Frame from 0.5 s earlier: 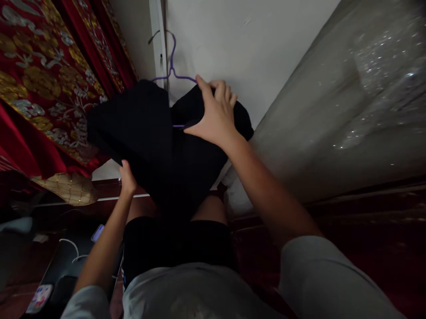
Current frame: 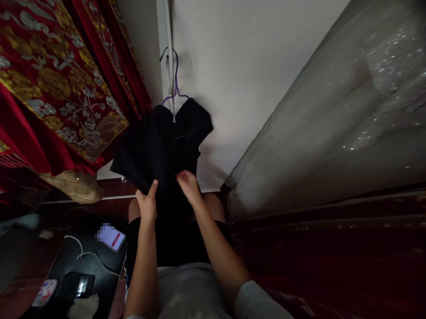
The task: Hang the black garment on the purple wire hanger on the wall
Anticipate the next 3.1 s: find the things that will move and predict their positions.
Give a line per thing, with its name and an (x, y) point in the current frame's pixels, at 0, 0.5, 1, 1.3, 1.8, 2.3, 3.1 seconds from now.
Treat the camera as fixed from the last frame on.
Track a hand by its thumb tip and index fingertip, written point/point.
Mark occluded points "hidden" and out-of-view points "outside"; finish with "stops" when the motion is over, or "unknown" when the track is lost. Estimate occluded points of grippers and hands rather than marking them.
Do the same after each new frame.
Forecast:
black garment: (165, 155) (176, 156) (177, 153) (180, 149) (175, 153) (179, 177) (187, 174)
left hand: (156, 178)/(152, 177) (174, 194)/(178, 189) (183, 190)/(185, 191) (176, 163)/(178, 158) (133, 94)/(138, 99) (145, 170)/(149, 176) (175, 186)/(172, 191)
right hand: (177, 172)/(181, 172) (179, 189)/(181, 198) (188, 144)/(185, 157) (184, 98)/(181, 120) (182, 148)/(181, 157) (192, 178)/(191, 186) (189, 127)/(187, 133)

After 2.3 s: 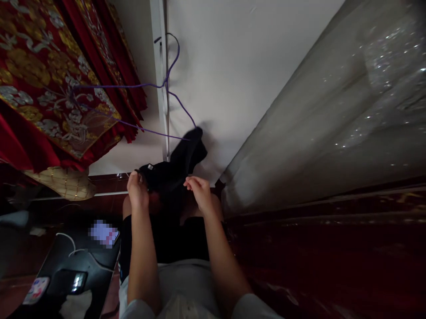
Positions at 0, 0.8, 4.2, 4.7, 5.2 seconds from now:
black garment: (172, 175) (180, 172) (137, 185) (170, 156) (180, 161)
purple wire hanger: (163, 93) (163, 93) (126, 145) (145, 57) (163, 87)
left hand: (137, 168)/(142, 174) (168, 184)/(166, 189) (120, 126)/(127, 134) (123, 117)/(128, 102) (172, 189)/(169, 189)
right hand: (186, 176)/(184, 184) (183, 124)/(181, 130) (182, 145)/(176, 137) (233, 69)/(214, 82) unknown

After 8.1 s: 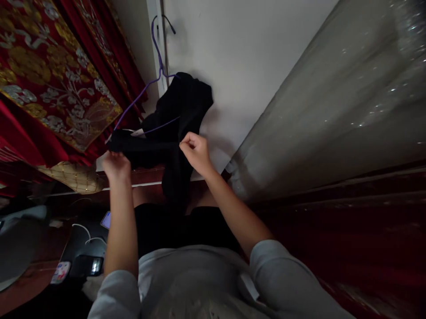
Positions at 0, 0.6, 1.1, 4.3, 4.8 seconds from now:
black garment: (173, 144) (172, 182) (179, 171) (166, 143) (168, 153)
purple wire hanger: (161, 78) (161, 78) (161, 78) (187, 62) (168, 73)
left hand: (116, 154)/(117, 157) (171, 145)/(171, 144) (160, 175)/(161, 179) (120, 140)/(130, 141) (142, 165)/(139, 164)
right hand: (183, 145)/(185, 149) (167, 161)/(163, 155) (177, 119)/(175, 120) (200, 118)/(216, 89) (193, 128)/(201, 107)

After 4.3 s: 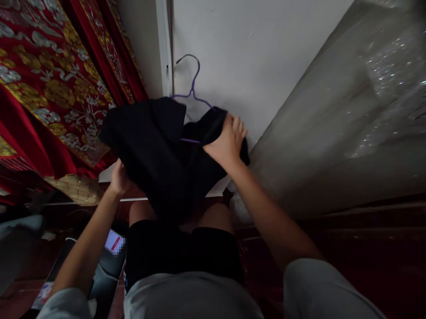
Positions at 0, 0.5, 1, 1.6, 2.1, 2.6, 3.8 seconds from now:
black garment: (170, 159) (170, 170) (165, 164) (174, 161) (174, 159) (175, 158) (169, 155)
purple wire hanger: (192, 94) (175, 103) stops
left hand: (126, 155)/(136, 156) (144, 180)/(141, 177) (143, 192)/(128, 187) (177, 199)/(175, 203) (179, 198)/(179, 198) (175, 197)/(177, 198) (144, 125)/(146, 130)
right hand: (202, 138)/(218, 115) (196, 148)/(203, 130) (181, 192)/(188, 201) (174, 193)/(177, 204) (179, 196)/(181, 199) (176, 190)/(180, 198) (174, 164)/(178, 171)

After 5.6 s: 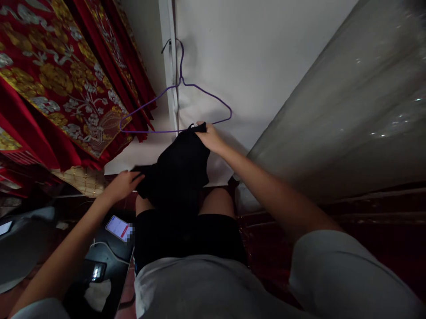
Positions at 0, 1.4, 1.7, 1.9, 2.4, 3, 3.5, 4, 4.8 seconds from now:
black garment: (178, 173) (199, 151) (195, 148) (190, 150) (196, 143) (146, 175) (182, 150) (184, 153) (178, 150)
purple wire hanger: (181, 90) (179, 80) (183, 81) (183, 81) (155, 78) (118, 141) (148, 69) (171, 82) (171, 82)
left hand: (145, 175)/(141, 184) (161, 103)/(155, 102) (145, 107)/(143, 111) (139, 108)/(141, 115) (122, 74)/(144, 85) (79, 88)/(136, 139) (126, 110)/(111, 81) (182, 178)/(178, 177) (185, 187)/(186, 186)

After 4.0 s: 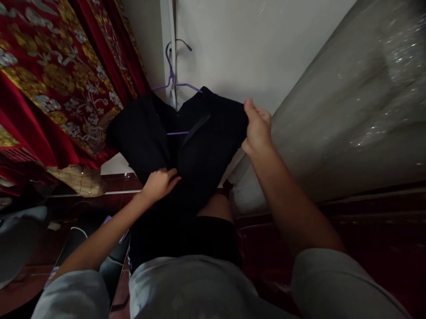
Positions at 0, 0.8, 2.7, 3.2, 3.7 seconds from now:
black garment: (181, 155) (176, 152) (179, 149) (172, 187) (180, 169)
left hand: (179, 179)/(175, 178) (181, 188)/(182, 187) (144, 163)/(145, 170) (167, 161)/(169, 163) (164, 190)/(164, 195)
right hand: (248, 98)/(242, 108) (184, 184)/(189, 190) (181, 163)/(188, 167) (166, 181)/(165, 176) (182, 123)/(178, 124)

